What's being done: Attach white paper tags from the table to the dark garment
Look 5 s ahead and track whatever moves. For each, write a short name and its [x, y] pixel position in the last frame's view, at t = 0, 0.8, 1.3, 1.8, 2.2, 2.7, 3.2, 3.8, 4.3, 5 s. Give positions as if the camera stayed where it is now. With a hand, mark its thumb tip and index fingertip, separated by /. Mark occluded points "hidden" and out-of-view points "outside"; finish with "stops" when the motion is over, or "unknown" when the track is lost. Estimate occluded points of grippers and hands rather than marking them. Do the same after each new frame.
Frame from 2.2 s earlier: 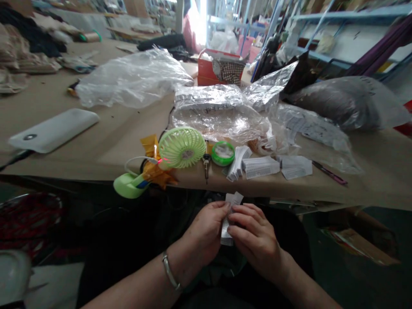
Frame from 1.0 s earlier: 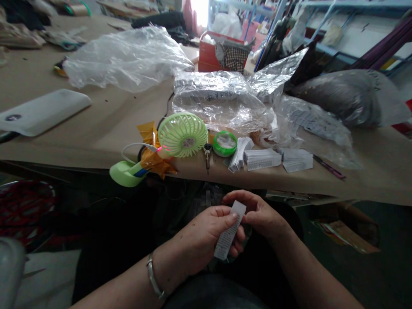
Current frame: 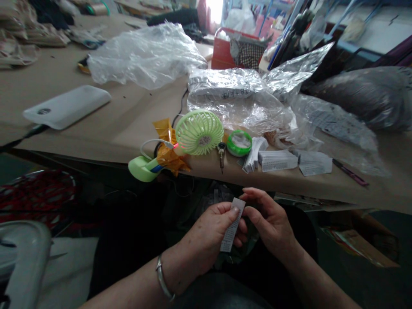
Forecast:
white paper tags: [232, 226] [219, 193] [219, 189] [220, 188] [219, 191] hidden hidden hidden hidden hidden
white paper tags: hidden hidden hidden hidden hidden hidden hidden hidden [259, 168] [251, 191]
left hand: [245, 206]/[248, 216] [224, 187]/[227, 192] [220, 179]/[226, 184] [219, 177]/[225, 183] [220, 180]/[226, 187] [216, 194]/[220, 189] [223, 205]/[227, 206] [232, 208]/[237, 212] [261, 190]/[263, 198] [263, 179]/[262, 183]
right hand: [247, 208]/[243, 193] [224, 185]/[227, 191] [224, 178]/[225, 183] [224, 176]/[224, 180] [224, 180]/[223, 184] [248, 151]/[245, 142] [261, 169]/[263, 157] [261, 171]/[258, 173] [259, 176]/[260, 179] [259, 209]/[254, 209]

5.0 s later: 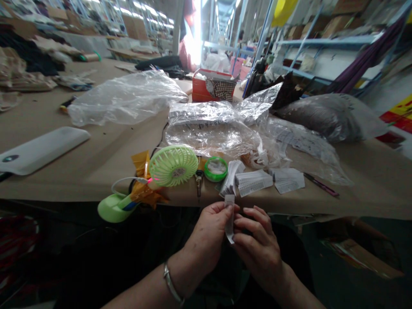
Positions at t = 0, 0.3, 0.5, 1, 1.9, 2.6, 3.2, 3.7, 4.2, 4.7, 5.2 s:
white paper tags: [229, 219] [229, 229] [229, 230] [234, 236] [233, 241] [225, 243] [222, 246] [221, 255] [214, 254] [202, 227] [197, 224]
left hand: [238, 205]/[239, 209] [239, 213]/[240, 214] [238, 214]/[239, 218] [243, 218]/[247, 221] [240, 223]/[242, 225] [235, 227]/[235, 227] [230, 227]/[236, 230] [231, 234]/[235, 244] [224, 233]/[229, 242] [209, 229]/[214, 237] [198, 210]/[204, 215]
right hand: [239, 238]/[234, 240] [253, 203]/[249, 190] [255, 200]/[249, 195] [244, 241]/[239, 244] [289, 202]/[283, 194] [231, 262]/[223, 263] [241, 249]/[236, 238] [234, 238]/[226, 219] [225, 229]/[223, 228] [207, 222]/[210, 227] [201, 209]/[204, 215]

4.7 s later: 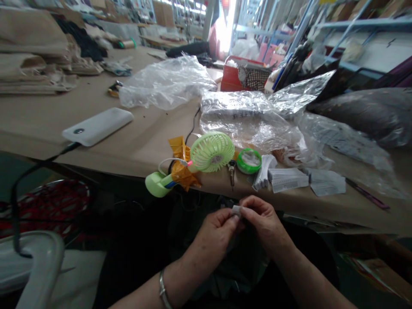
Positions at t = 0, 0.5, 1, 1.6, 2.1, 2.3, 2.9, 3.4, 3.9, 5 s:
white paper tags: [236, 213] [231, 209] [231, 207] [232, 207] [225, 226] hidden hidden hidden hidden hidden
white paper tags: hidden hidden hidden hidden hidden hidden [264, 197] [257, 219] [259, 223] [256, 228]
left hand: [243, 216]/[248, 225] [232, 197]/[238, 202] [230, 194]/[236, 202] [230, 194]/[235, 204] [228, 210]/[230, 204] [235, 217]/[238, 216] [267, 198]/[269, 206] [268, 207]/[267, 210] [268, 208]/[272, 212] [264, 213]/[266, 217]
right hand: [241, 209]/[243, 215] [235, 197]/[236, 202] [235, 195]/[236, 200] [235, 193]/[236, 199] [272, 200]/[272, 200] [267, 190]/[271, 183] [268, 213]/[266, 218] [284, 200]/[281, 186] [293, 203]/[286, 200] [318, 207]/[316, 195]

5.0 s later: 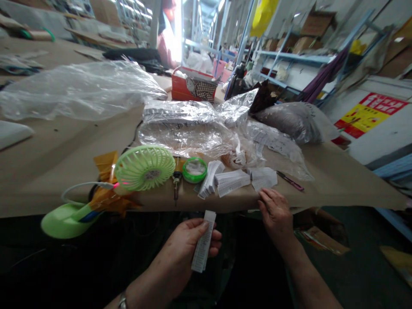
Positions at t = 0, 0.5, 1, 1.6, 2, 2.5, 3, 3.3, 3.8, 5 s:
white paper tags: [204, 241] [201, 243] [190, 243] [194, 254] [193, 267] [189, 269] [188, 268] [185, 268] [177, 257] [173, 227]
left hand: [212, 223]/[214, 226] [211, 222]/[213, 226] [202, 228]/[201, 231] [202, 231]/[208, 235] [207, 241]/[212, 252] [203, 245]/[206, 253] [201, 243]/[205, 254] [198, 241]/[203, 251] [187, 235]/[193, 246] [171, 213]/[179, 220]
right hand: [259, 203]/[257, 192] [239, 232]/[233, 232] [195, 265]/[186, 271] [213, 242]/[212, 229] [200, 239]/[206, 243] [200, 245]/[197, 222] [201, 241]/[197, 221] [199, 241]/[193, 221] [190, 227]/[190, 230] [178, 212]/[180, 216]

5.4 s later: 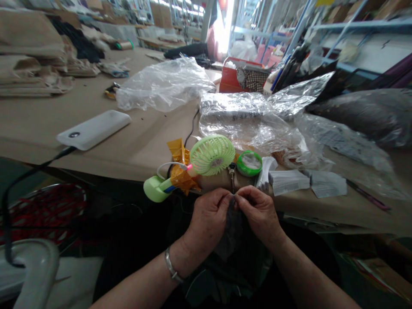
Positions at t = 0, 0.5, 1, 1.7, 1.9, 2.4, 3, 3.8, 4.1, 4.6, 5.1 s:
white paper tags: hidden hidden hidden hidden hidden [268, 201] [259, 225] [267, 233] [261, 233] [261, 236] [251, 234]
left hand: [230, 197]/[236, 204] [231, 203]/[237, 212] [226, 217]/[232, 219] [240, 227]/[243, 229] [241, 227]/[246, 230] [270, 201]/[275, 207] [266, 212]/[268, 215] [280, 221]/[286, 224] [271, 219]/[275, 223] [271, 222]/[273, 225] [263, 223]/[262, 223]
right hand: [236, 197]/[236, 202] [239, 207]/[238, 208] [249, 175]/[247, 163] [267, 194]/[265, 183] [273, 192]/[268, 189] [273, 218]/[271, 222] [288, 201]/[284, 193] [275, 245]/[267, 245] [304, 216]/[306, 199] [336, 207]/[326, 200] [258, 254]/[249, 253]

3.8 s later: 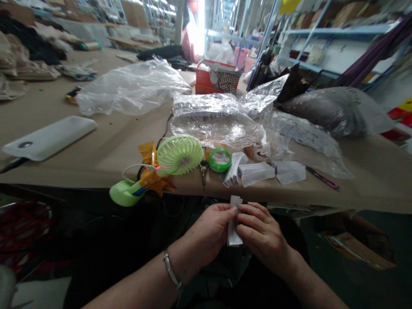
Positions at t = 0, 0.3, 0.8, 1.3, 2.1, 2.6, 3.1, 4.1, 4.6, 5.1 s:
white paper tags: [234, 221] [231, 223] [230, 226] [221, 225] [222, 242] [218, 243] [211, 237] [203, 208] stops
left hand: [244, 209]/[249, 212] [239, 209]/[243, 212] [240, 211]/[241, 215] [231, 213]/[231, 214] [232, 224]/[237, 234] [228, 224]/[234, 235] [221, 220]/[225, 229] [203, 197]/[208, 202] stops
right hand: [241, 232]/[235, 233] [268, 203]/[268, 187] [295, 192]/[288, 187] [226, 242]/[218, 242] [233, 231]/[224, 211] [224, 227]/[216, 211] [222, 219]/[216, 204] [207, 197]/[209, 203] [207, 194]/[208, 198] [206, 195]/[207, 199]

